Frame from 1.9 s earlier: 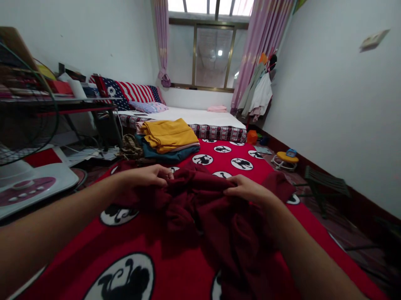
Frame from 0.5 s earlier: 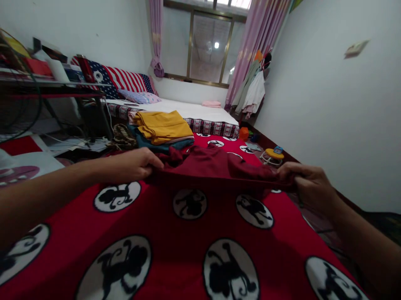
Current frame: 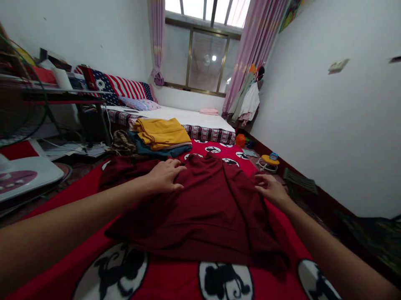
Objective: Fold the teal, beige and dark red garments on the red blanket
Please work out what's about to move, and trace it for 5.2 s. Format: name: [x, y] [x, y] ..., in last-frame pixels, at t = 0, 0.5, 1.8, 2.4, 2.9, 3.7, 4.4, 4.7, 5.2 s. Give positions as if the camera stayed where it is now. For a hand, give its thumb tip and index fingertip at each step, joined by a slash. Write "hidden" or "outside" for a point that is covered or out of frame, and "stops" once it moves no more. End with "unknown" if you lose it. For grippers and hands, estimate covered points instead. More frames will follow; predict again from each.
dark red sweatshirt: [204, 204] [196, 204] [204, 192] [204, 186] [208, 181] [214, 196] [211, 195] [205, 191] [209, 194]
left hand: [181, 187]/[186, 174] [134, 152]/[136, 151] [202, 169]/[202, 156] [162, 212]/[178, 208] [149, 189]/[164, 195] [200, 182]/[202, 177] [203, 180]/[201, 172] unknown
right hand: [255, 186]/[252, 178] [260, 190]/[259, 188] [222, 168]/[227, 159] [261, 218]/[243, 197] [284, 199]/[268, 189] [259, 183]/[261, 175] [289, 159]/[293, 160] [244, 206]/[240, 205] [236, 171]/[240, 172]

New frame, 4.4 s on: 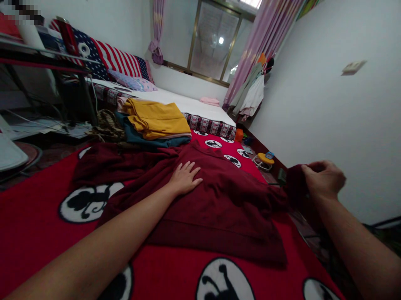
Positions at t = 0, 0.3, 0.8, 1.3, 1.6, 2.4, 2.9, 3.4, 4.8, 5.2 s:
dark red sweatshirt: [210, 196] [206, 195] [207, 194] [204, 193] [203, 193] [194, 192] [197, 195] [204, 179] [207, 190] [201, 190]
right hand: [302, 166]/[306, 166] [253, 220]/[247, 216] [238, 171]/[242, 172] [220, 156]/[229, 152] [221, 160]/[227, 158] [226, 165]/[236, 160] [231, 162]/[230, 161] [245, 141]/[246, 139] [270, 230]/[250, 213] [203, 187]/[201, 177]

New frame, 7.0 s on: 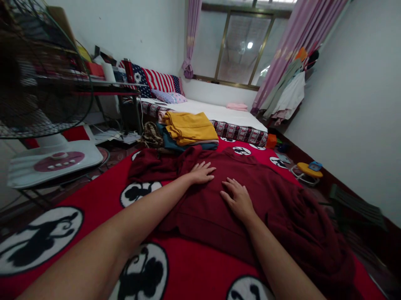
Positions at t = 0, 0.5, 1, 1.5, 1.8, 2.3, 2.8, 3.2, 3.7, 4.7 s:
dark red sweatshirt: [235, 196] [239, 198] [252, 202] [256, 201] [256, 203] [247, 204] [256, 207] [254, 205] [254, 202] [245, 192]
left hand: [214, 178]/[215, 169] [152, 173]/[143, 158] [195, 88]/[190, 79] [192, 195]/[191, 176] [179, 208]/[176, 197] [199, 194]/[192, 188] [241, 193]/[242, 197] [227, 188]/[226, 176] [228, 189]/[227, 177] [232, 193]/[235, 180]
right hand: [221, 191]/[221, 183] [225, 189]/[222, 181] [226, 190]/[219, 182] [215, 197]/[214, 196] [193, 229]/[194, 217] [241, 173]/[236, 171] [281, 185]/[275, 186] [258, 180]/[255, 164] [279, 174]/[282, 174] [223, 150]/[226, 152]

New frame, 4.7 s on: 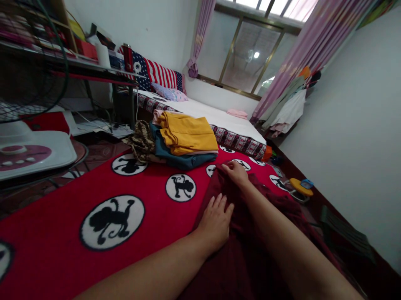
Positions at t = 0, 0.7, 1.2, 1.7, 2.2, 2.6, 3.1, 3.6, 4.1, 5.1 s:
dark red sweatshirt: [244, 221] [242, 224] [251, 234] [256, 240] [247, 229] [236, 229] [253, 220] [261, 237] [256, 237] [251, 232]
left hand: [230, 222]/[234, 204] [232, 216]/[232, 191] [230, 210]/[226, 194] [232, 216]/[230, 199] [224, 203]/[229, 203] [216, 198]/[224, 196] [214, 199]/[222, 198] [222, 202]/[228, 202] [222, 214]/[227, 204] [223, 213]/[225, 201]
right hand: [222, 164]/[226, 166] [231, 156]/[228, 154] [244, 184]/[242, 184] [268, 207]/[267, 204] [228, 171]/[230, 164] [224, 164]/[221, 161] [247, 252]/[223, 249] [256, 279]/[240, 267] [269, 240]/[256, 229] [251, 179]/[247, 176]

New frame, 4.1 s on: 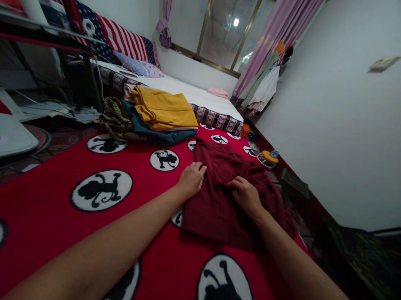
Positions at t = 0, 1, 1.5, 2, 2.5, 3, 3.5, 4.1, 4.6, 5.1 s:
dark red sweatshirt: [229, 187] [226, 187] [218, 184] [228, 188] [236, 189] [235, 185] [235, 184] [238, 191] [235, 190] [234, 190]
left hand: [203, 176]/[207, 168] [204, 176]/[205, 167] [202, 177]/[210, 167] [215, 188]/[212, 170] [213, 188]/[215, 183] [205, 189]/[203, 188] [213, 219]/[215, 219] [216, 181]/[216, 178] [210, 179]/[198, 162] [195, 157]/[189, 146]
right hand: [238, 188]/[229, 183] [227, 148]/[224, 147] [204, 139]/[203, 140] [218, 151]/[217, 145] [252, 173]/[252, 168] [222, 237]/[211, 212] [228, 222]/[218, 219] [254, 188]/[251, 186] [282, 165]/[280, 168] [246, 154]/[241, 151]

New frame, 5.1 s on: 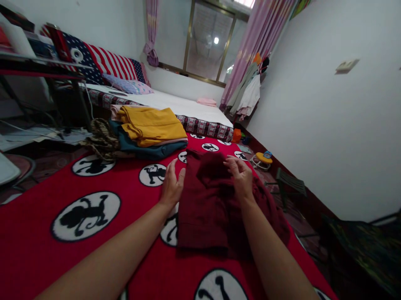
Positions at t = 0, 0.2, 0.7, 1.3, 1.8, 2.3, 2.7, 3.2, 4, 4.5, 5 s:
left hand: [184, 169]/[178, 159] [177, 166]/[173, 159] [193, 174]/[191, 166] [157, 162]/[150, 152] [198, 185]/[195, 187] [212, 208]/[215, 190] [212, 209]/[215, 194] [211, 208]/[214, 194] [168, 171]/[159, 163] [204, 168]/[201, 163] [199, 186]/[203, 181]
right hand: [231, 161]/[227, 159] [223, 172]/[219, 172] [206, 176]/[205, 170] [227, 191]/[219, 181] [229, 190]/[224, 190] [229, 165]/[228, 160] [227, 159]/[225, 157] [219, 165]/[223, 156] [199, 185]/[195, 176] [206, 174]/[205, 162] [235, 175]/[245, 169]

